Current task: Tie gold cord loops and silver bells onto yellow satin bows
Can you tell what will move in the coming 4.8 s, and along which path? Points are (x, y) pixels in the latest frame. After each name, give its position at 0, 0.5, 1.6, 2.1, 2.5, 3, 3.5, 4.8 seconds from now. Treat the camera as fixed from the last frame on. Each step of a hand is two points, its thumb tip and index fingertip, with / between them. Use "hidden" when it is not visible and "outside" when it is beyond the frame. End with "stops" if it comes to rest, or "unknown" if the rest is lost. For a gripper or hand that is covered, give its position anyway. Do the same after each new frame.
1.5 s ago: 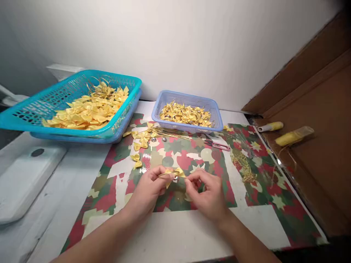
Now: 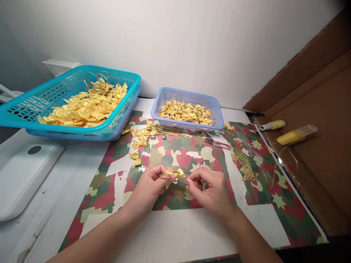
right hand: (192, 180)/(194, 190) (190, 178)/(189, 186) (193, 177)/(186, 186) (192, 178)/(186, 187) (188, 178)/(184, 185) (189, 178)/(187, 186) (188, 178)/(185, 186) (186, 182)/(181, 181)

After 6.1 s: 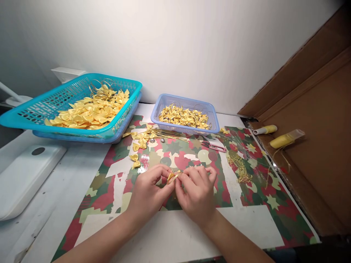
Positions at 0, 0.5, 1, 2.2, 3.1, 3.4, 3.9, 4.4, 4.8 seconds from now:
yellow satin bow with gold loop and silver bell: (173, 177) (173, 176) (173, 174) (170, 170) (169, 169) (169, 169) (169, 168) (172, 169) (174, 172)
thin gold thread with needle: hidden hidden hidden (182, 178) (180, 176) (184, 178) (196, 172) (201, 170) (199, 172)
left hand: (173, 177)/(169, 185) (173, 176)/(168, 185) (175, 175)/(167, 183) (173, 169)/(163, 177) (173, 168)/(163, 177) (173, 169)/(164, 177) (173, 168)/(165, 175) (174, 169)/(165, 176) (174, 172)/(171, 173)
right hand: (180, 177)/(179, 183) (184, 179)/(178, 181) (183, 176)/(177, 179) (192, 171)/(190, 176) (190, 177)/(188, 180) (196, 181)/(195, 182) (227, 174)/(227, 177) (233, 175)/(233, 178) (227, 167)/(226, 169)

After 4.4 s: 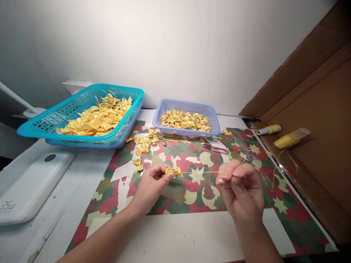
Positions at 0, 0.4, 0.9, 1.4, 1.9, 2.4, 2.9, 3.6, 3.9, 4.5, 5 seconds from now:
yellow satin bow with gold loop and silver bell: (173, 172) (176, 175) (178, 176) stops
left hand: (176, 172)/(167, 179) (175, 175)/(173, 176) (178, 179)/(176, 178) (177, 178)/(176, 181) (176, 180)/(173, 184) (177, 179)/(173, 185) (175, 181)/(172, 187) (175, 177)/(173, 184) (174, 178)/(172, 183) (176, 175)/(174, 183) (177, 178)/(176, 184)
right hand: (232, 177)/(232, 180) (227, 169)/(225, 171) (187, 187)/(184, 191) (185, 185)/(182, 190) (186, 184)/(184, 190) (185, 183)/(183, 189) stops

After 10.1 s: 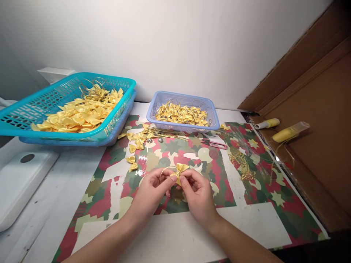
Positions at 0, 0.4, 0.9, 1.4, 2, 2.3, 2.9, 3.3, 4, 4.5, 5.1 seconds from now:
yellow satin bow with gold loop and silver bell: (179, 172) (176, 171) (177, 177) (176, 178) (179, 181) (179, 181) (176, 183) (178, 181) (176, 162) (177, 177) (174, 176)
thin gold thread with needle: hidden hidden hidden hidden (188, 172) (195, 169) (196, 168) (193, 173) hidden hidden (180, 165)
left hand: (177, 174)/(176, 179) (177, 175)/(175, 178) (174, 179)/(178, 178) (175, 180)/(175, 185) (173, 180)/(171, 187) (171, 182)/(171, 187) (171, 184)/(168, 190) (168, 187)/(173, 183) (172, 150)/(176, 153) (182, 166)/(183, 174) (177, 164)/(174, 180)
right hand: (180, 177)/(177, 183) (186, 181)/(181, 182) (186, 177)/(181, 178) (185, 176)/(181, 181) (194, 166)/(192, 171) (216, 155)/(215, 158) (223, 153)/(222, 155) (208, 158)/(207, 162) (183, 166)/(184, 172) (182, 162)/(179, 163) (186, 162)/(186, 168)

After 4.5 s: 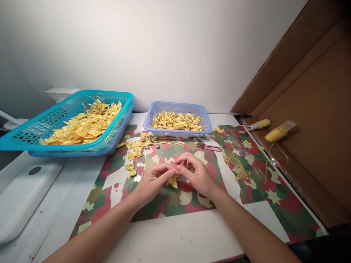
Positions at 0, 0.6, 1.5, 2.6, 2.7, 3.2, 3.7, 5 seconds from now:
yellow satin bow with gold loop and silver bell: (173, 180) (169, 179) (171, 182) (175, 177) (175, 177) (173, 185) (172, 181) (175, 201)
thin gold thread with needle: hidden (175, 168) (177, 167) (183, 167) (183, 168) (176, 179) (177, 172) (184, 201)
left hand: (176, 170)/(178, 178) (172, 169)/(171, 184) (173, 167)/(173, 182) (173, 176)/(176, 177) (172, 175)/(173, 178) (171, 184)/(165, 191) (170, 178)/(166, 186) (171, 199)/(169, 202)
right hand: (177, 165)/(174, 167) (181, 165)/(181, 171) (179, 165)/(181, 170) (188, 161)/(190, 166) (188, 162)/(191, 166) (181, 174)/(184, 178) (183, 162)/(182, 160) (195, 207)/(194, 207)

